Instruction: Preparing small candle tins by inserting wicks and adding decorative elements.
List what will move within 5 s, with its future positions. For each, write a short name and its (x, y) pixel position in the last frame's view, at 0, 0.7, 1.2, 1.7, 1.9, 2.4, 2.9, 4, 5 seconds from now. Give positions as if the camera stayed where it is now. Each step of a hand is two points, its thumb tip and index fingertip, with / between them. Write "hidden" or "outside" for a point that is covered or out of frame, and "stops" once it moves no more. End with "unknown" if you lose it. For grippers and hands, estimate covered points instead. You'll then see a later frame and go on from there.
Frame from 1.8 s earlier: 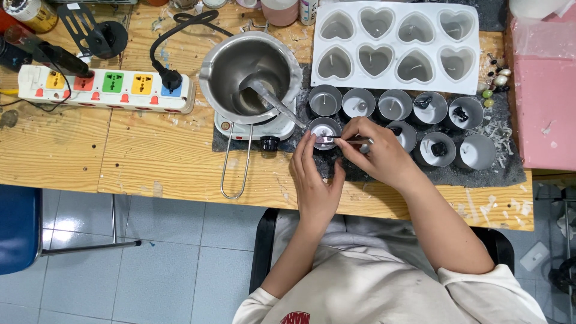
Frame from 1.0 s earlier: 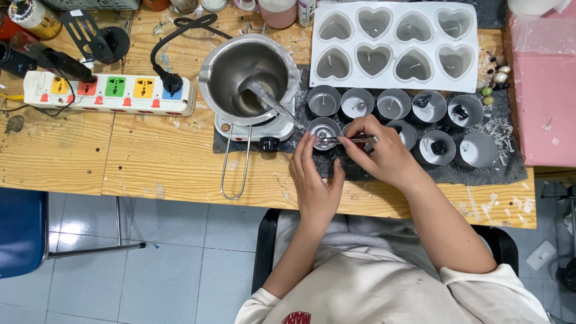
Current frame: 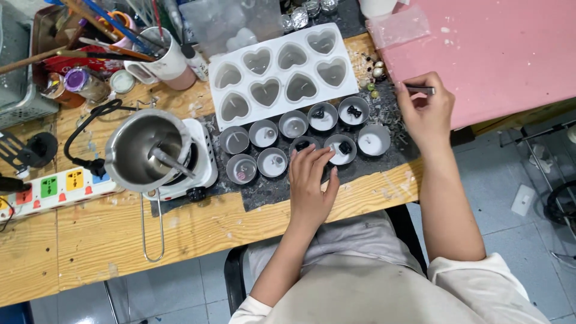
metal tweezers: (414, 88) (403, 86) (411, 88) (420, 134) (439, 132) (410, 101) (422, 98) (421, 94) (405, 137)
yellow bead: (374, 94) (374, 94) (374, 94) (374, 94) (374, 94) (374, 94) (374, 94) (383, 94) (375, 142)
green bead: (370, 86) (370, 86) (376, 82) (376, 118) stops
left hand: (335, 172)/(331, 153) (364, 160)/(355, 134) (371, 155)/(358, 126) (373, 157)/(359, 124) (372, 156)/(359, 125) (374, 158)/(361, 127) (374, 160)/(362, 127) (381, 157)/(365, 123) (381, 157)/(364, 122)
right hand: (400, 85)/(410, 86) (390, 81)/(403, 82) (399, 82)/(410, 84) (412, 133)/(423, 132) (420, 128)/(431, 129) (394, 101)/(410, 98) (409, 95)/(424, 94) (411, 95)/(413, 96) (401, 141)/(402, 135)

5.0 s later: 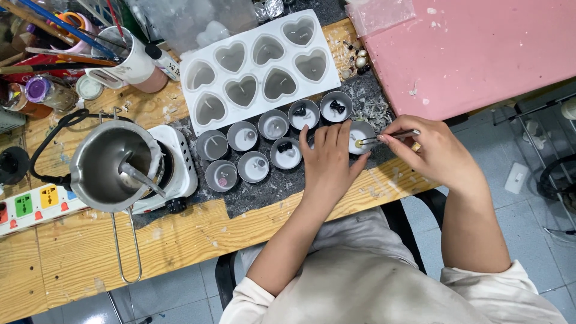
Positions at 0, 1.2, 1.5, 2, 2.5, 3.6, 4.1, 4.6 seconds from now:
metal tweezers: (389, 137) (391, 135) (438, 100) (372, 117) (384, 106) (248, 138) (243, 138) (243, 140)
green bead: (358, 118) (358, 118) (358, 118) (357, 120) (370, 116) hidden hidden hidden
left hand: (366, 158)/(347, 122) (367, 158)/(347, 122) (366, 160)/(348, 125) (366, 162)/(348, 125) (366, 161)/(347, 124) (245, 177)/(228, 156) (248, 176)/(232, 154) (254, 176)/(233, 152)
right hand: (385, 142)/(386, 135) (386, 140)/(387, 134) (442, 86)/(438, 95) (374, 127)/(362, 118) (378, 124)/(374, 109) (247, 148)/(246, 137) (248, 146)/(245, 136) (251, 146)/(246, 139)

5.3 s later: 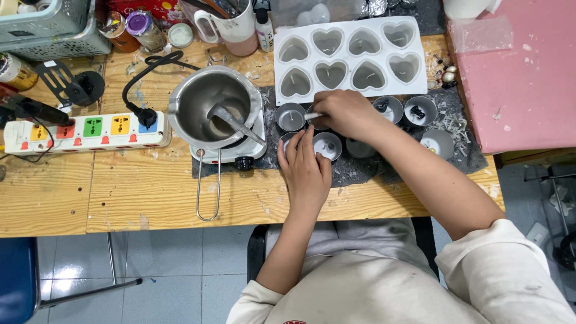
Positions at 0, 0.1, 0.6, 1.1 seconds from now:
metal tweezers: (316, 115) (327, 106) (445, 91) (428, 82)
left hand: (319, 154)/(310, 128) (320, 155)/(310, 128) (380, 147)/(380, 130) (417, 120)/(418, 106)
right hand: (318, 125)/(319, 117) (326, 115)/(324, 102) (439, 98)/(440, 88) (425, 93)/(430, 84)

